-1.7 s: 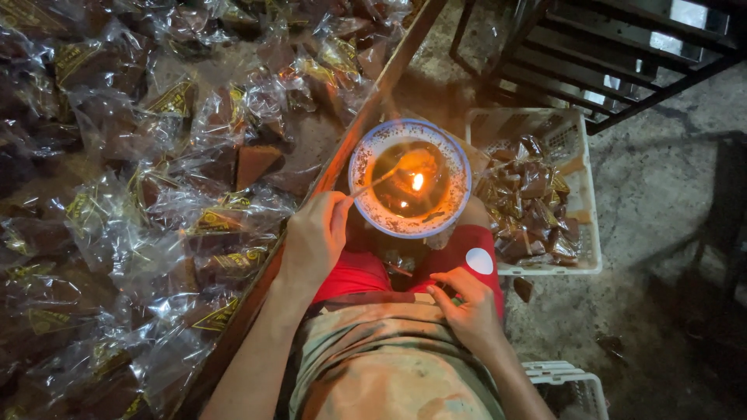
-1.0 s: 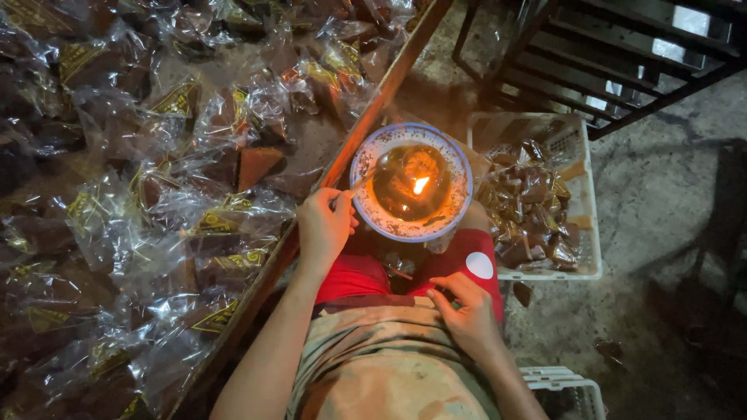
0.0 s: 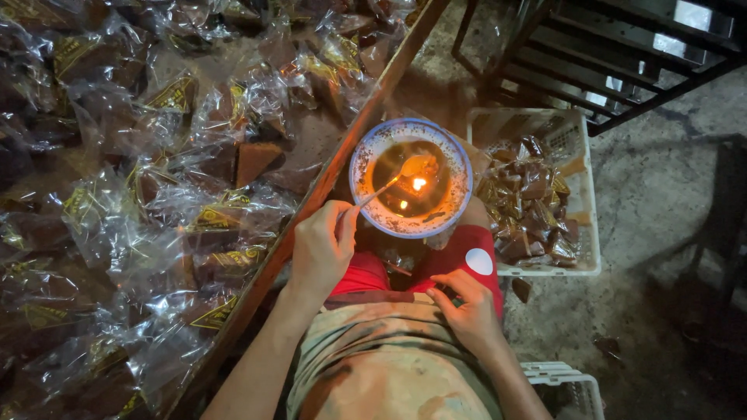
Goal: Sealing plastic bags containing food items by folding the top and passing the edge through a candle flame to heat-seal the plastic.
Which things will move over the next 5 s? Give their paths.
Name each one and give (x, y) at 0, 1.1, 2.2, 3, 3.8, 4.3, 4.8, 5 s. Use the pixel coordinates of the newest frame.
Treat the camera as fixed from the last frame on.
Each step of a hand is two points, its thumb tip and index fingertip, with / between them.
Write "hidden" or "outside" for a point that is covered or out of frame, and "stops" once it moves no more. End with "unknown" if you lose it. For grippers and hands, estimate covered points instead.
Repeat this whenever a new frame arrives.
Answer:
metal spoon: (391, 183) (376, 176) stops
clear bag with brown food wedge: hidden hidden (293, 98) (408, 263) (442, 287) (435, 278) (428, 291) (438, 267)
left hand: (355, 212)/(352, 218) (331, 136)/(329, 145) (296, 76)/(275, 56) (422, 269)/(418, 245) (431, 267)/(428, 276) (437, 293)/(434, 269) (434, 326)/(446, 269) (426, 274)/(422, 269)
right hand: (429, 291)/(431, 281) (445, 289)/(446, 283) (449, 292)/(449, 289) (436, 273)/(434, 283) (480, 269)/(488, 211) (438, 300)/(450, 267) (450, 303)/(455, 314) (473, 245)/(489, 257)

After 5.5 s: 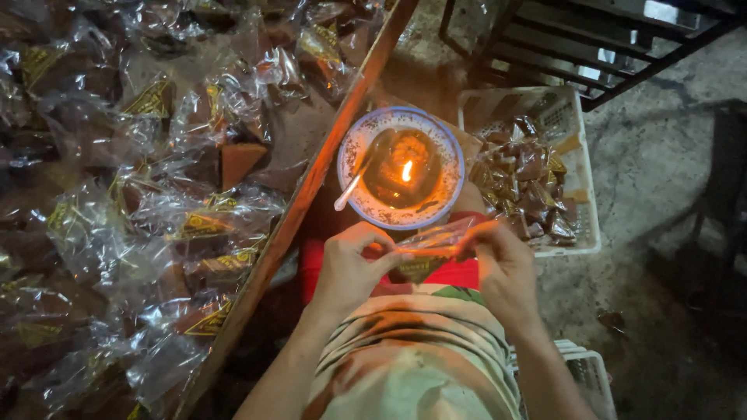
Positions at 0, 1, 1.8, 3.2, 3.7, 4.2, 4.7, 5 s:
clear bag with brown food wedge: (425, 253) (406, 221) (412, 253) hidden hidden hidden hidden hidden
clear bag with brown food wedge: hidden hidden hidden (296, 226) (419, 254) (419, 249) (414, 252) (431, 252)
left hand: (408, 256)/(396, 250) (410, 216)/(408, 222) (421, 275)/(417, 228) (279, 180)/(295, 195) (406, 257)/(405, 241) (401, 240)/(403, 232) (389, 242)/(401, 232) (435, 266)/(433, 240)
right hand: (476, 236)/(460, 243) (490, 226)/(505, 239) (431, 241)/(438, 251) (406, 288)/(431, 232) (448, 246)/(441, 277) (471, 236)/(472, 205) (435, 252)/(442, 253) (444, 239)/(439, 239)

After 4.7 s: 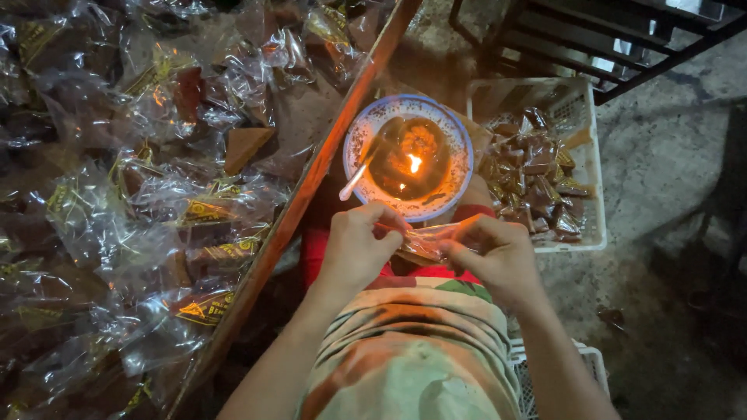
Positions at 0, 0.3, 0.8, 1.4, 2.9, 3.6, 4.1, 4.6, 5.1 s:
clear bag with brown food wedge: (420, 247) (438, 248) (412, 214) (423, 252) hidden hidden hidden hidden hidden
clear bag with brown food wedge: hidden hidden hidden hidden (383, 229) (416, 248) (427, 270) (430, 234) (424, 233)
left hand: (395, 236)/(407, 226) (441, 262)/(440, 236) (424, 194)/(427, 204) (440, 272)/(431, 236) (391, 192)/(380, 166) (375, 196)/(418, 230) (440, 233)/(442, 241) (413, 238)/(414, 221) (427, 243)/(420, 219)
right hand: (441, 248)/(449, 250) (452, 235)/(446, 235) (482, 228)/(482, 215) (434, 234)/(439, 246) (389, 255)/(401, 268) (454, 248)/(457, 263) (443, 243)/(443, 246) (478, 233)/(498, 202) (454, 244)/(466, 221)

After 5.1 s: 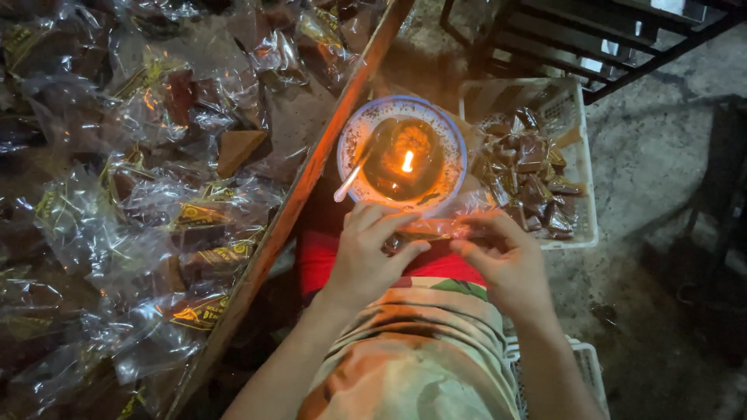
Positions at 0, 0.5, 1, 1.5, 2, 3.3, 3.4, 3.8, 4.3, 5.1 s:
clear bag with brown food wedge: (420, 233) (416, 233) (405, 213) (416, 213) (432, 257) hidden hidden hidden hidden hidden
clear bag with brown food wedge: hidden hidden hidden hidden hidden hidden hidden (239, 216) (278, 197) (410, 239)
clear bag with brown food wedge: (219, 258) (219, 258) (219, 258) (219, 258) (219, 258) (273, 164) (279, 147) (284, 141) stops
clear bag with brown food wedge: (204, 212) (204, 212) (204, 212) (204, 212) (204, 212) (249, 125) (256, 108) (262, 104) stops
clear bag with brown food wedge: (200, 309) (200, 309) (200, 309) (200, 309) (200, 309) (260, 211) (270, 189) hidden hidden hidden
brown triangular food wedge: (237, 147) (237, 147) (237, 147) (237, 147) (237, 147) (269, 79) (267, 68) stops
left hand: (423, 243)/(416, 219) (391, 219)/(396, 213) (406, 203)/(415, 224) (425, 214)/(420, 220) (438, 281)/(453, 237) (180, 146)/(165, 157) (186, 127)/(167, 140) (84, 129)/(113, 145) (267, 210)/(294, 211) (387, 238)/(391, 237)
right hand: (450, 244)/(461, 221) (459, 226)/(475, 226) (513, 218)/(521, 210) (424, 210)/(435, 198) (425, 250)/(430, 257) (506, 248)/(506, 247) (500, 244)/(502, 244) (530, 245)/(534, 242) (471, 244)/(483, 226) (456, 225)/(476, 231)

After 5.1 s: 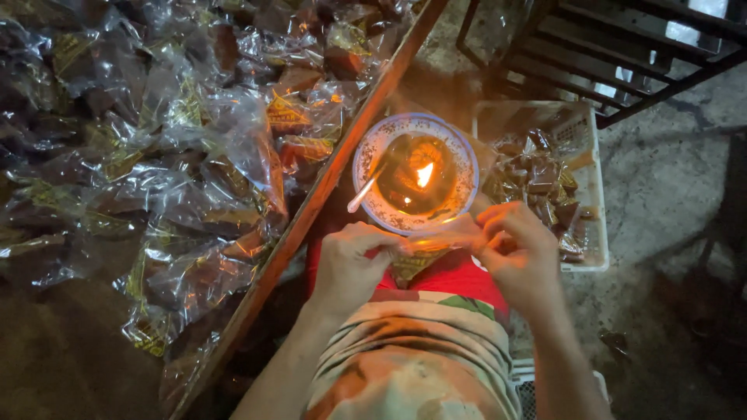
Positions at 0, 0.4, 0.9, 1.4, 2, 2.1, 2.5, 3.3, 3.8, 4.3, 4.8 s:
clear bag with brown food wedge: (423, 250) (427, 244) (426, 249) (416, 225) (428, 257) (426, 258) (525, 260) hidden hidden hidden hidden
clear bag with brown food wedge: (305, 149) (305, 149) (305, 149) (305, 149) (305, 149) (305, 149) (305, 149) (401, 261) (431, 262) (426, 259) (434, 248)
left hand: (400, 248)/(404, 246) (419, 249)/(417, 234) (412, 245)/(421, 224) (425, 212)/(412, 236) (442, 280)/(433, 252) (429, 280)/(432, 237) (384, 172)/(394, 157) (379, 230)/(370, 257) (414, 249)/(403, 241) (403, 233)/(402, 234) (382, 237)/(397, 218)
right hand: (468, 238)/(487, 245) (445, 245)/(452, 228) (446, 244)/(466, 260) (500, 230)/(512, 241) (447, 240)/(451, 251) (447, 251)/(455, 260) (546, 231)/(532, 239) (416, 260)/(425, 268) (428, 302)/(440, 232) (410, 291)/(427, 238) (456, 265)/(450, 237)

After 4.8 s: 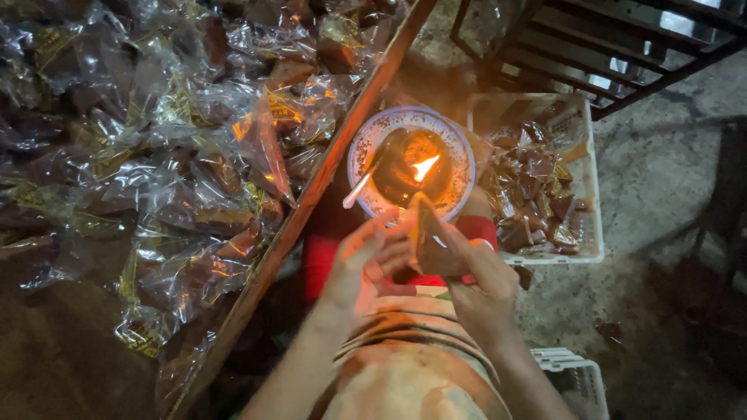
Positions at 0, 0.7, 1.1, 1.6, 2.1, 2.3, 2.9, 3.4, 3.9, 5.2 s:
clear bag with brown food wedge: (432, 241) (412, 263) (436, 273) (442, 274) (437, 260) (419, 260) (418, 256) (418, 230) (413, 220) hidden
clear bag with brown food wedge: (265, 149) (265, 149) (265, 149) (265, 149) (265, 149) (265, 149) (265, 149) (265, 149) (265, 149) (269, 169)
left hand: (380, 231)/(395, 212) (410, 285)/(412, 237) (387, 227)/(388, 208) (422, 274)/(425, 281) (418, 261)/(418, 256) (396, 250)/(400, 249) (389, 242)/(401, 235) (425, 238)/(423, 244) (426, 218)/(426, 219) (248, 180)/(248, 182)
right hand: (455, 258)/(448, 231) (461, 248)/(444, 274) (420, 326)/(432, 333) (487, 214)/(471, 232) (436, 269)/(433, 233) (480, 250)/(482, 214) (442, 250)/(438, 240) (505, 229)/(496, 224) (462, 227)/(463, 215) (448, 255)/(471, 216)

